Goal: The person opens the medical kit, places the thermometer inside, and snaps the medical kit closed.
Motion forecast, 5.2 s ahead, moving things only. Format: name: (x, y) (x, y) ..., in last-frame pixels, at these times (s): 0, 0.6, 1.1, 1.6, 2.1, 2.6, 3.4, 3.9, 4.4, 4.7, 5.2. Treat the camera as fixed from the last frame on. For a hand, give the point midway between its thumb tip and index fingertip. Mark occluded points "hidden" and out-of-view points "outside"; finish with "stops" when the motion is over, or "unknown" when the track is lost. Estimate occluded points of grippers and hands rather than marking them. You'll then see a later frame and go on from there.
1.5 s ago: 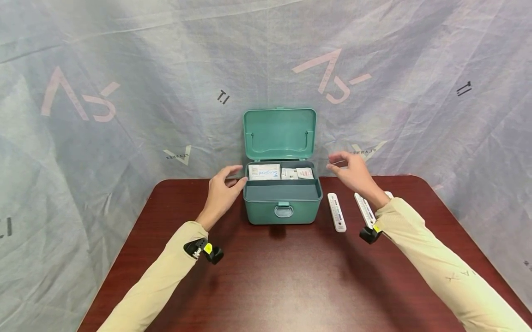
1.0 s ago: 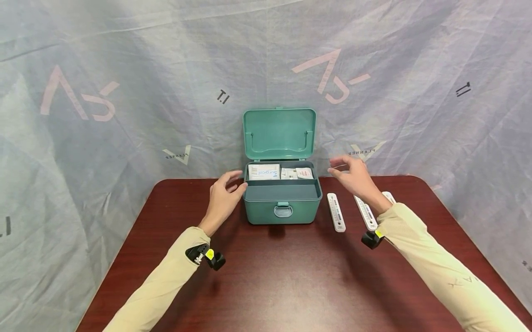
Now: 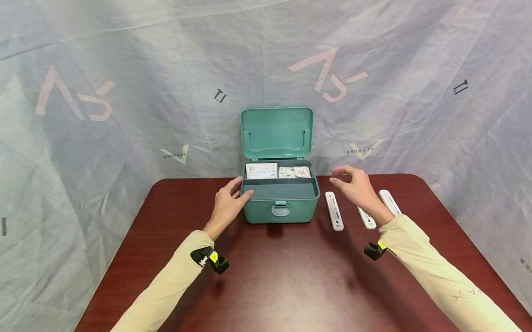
right hand: (333, 176) (335, 184) (337, 188) (339, 194) (339, 199) (340, 203) (341, 210) (341, 214) (341, 218) (339, 219) (337, 221)

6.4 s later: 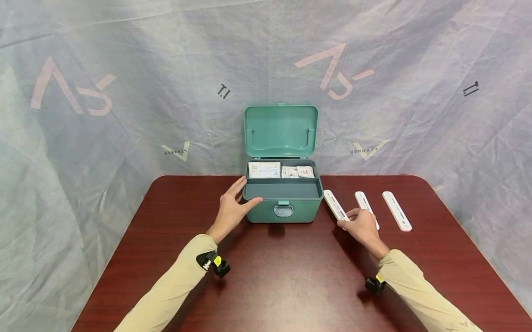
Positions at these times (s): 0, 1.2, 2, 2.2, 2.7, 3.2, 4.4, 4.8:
white thermometer case: (337, 208) (338, 203) (339, 198) (339, 196) (339, 192) (339, 187) (336, 181) (333, 180)
right hand: (345, 220) (348, 215) (349, 211) (349, 209) (349, 204) (349, 200) (348, 194) (346, 192)

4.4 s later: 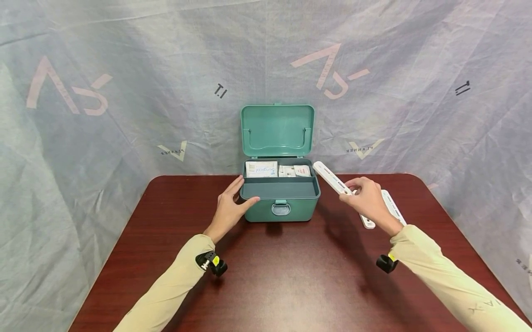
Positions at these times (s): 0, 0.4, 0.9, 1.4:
white thermometer case: (332, 180) (330, 179) (325, 176) (320, 175)
right hand: (344, 192) (342, 190) (338, 188) (332, 185)

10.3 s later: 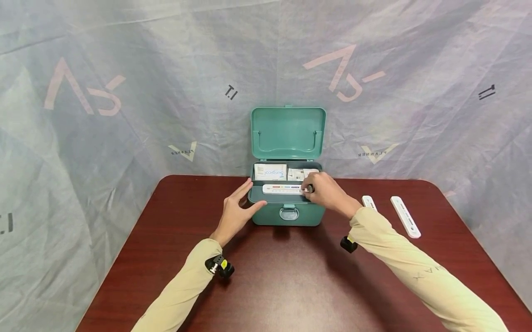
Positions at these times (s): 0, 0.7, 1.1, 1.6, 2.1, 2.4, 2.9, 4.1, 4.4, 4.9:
right hand: (304, 192) (308, 186) (314, 184) (320, 182) (325, 182) (328, 181) (333, 182) (343, 188) (346, 189) (352, 191)

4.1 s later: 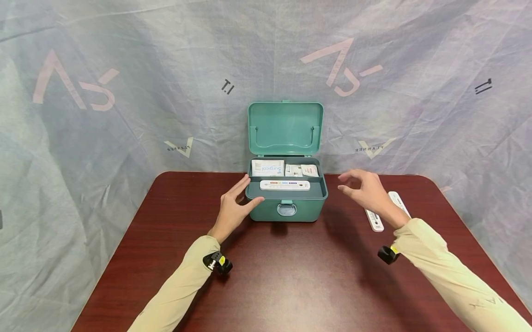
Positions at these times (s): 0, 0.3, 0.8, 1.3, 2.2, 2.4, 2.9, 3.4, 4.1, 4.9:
right hand: (340, 184) (344, 185) (349, 187) (352, 189) (358, 197) (359, 197) (361, 199) (365, 203) (370, 209) (376, 219)

